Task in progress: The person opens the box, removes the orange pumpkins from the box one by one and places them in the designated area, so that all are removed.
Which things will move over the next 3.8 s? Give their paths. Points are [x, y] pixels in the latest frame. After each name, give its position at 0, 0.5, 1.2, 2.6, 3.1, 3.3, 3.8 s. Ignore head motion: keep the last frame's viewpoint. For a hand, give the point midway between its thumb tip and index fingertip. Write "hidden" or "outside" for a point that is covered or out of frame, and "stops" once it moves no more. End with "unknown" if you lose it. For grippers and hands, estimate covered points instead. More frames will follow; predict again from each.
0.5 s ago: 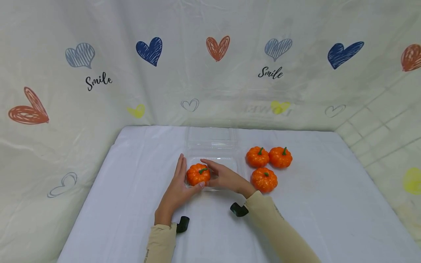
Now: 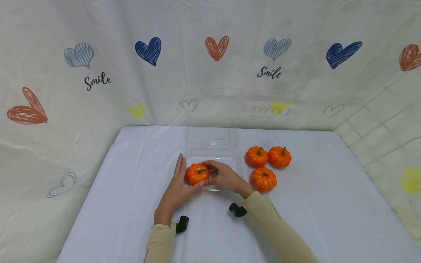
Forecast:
small orange pumpkin: [197, 175] [198, 174] [202, 164] [256, 156] [278, 161] [284, 163] [293, 173]
right hand: [206, 174] [208, 175] [215, 165] [271, 161] [291, 166] [297, 168] [307, 177]

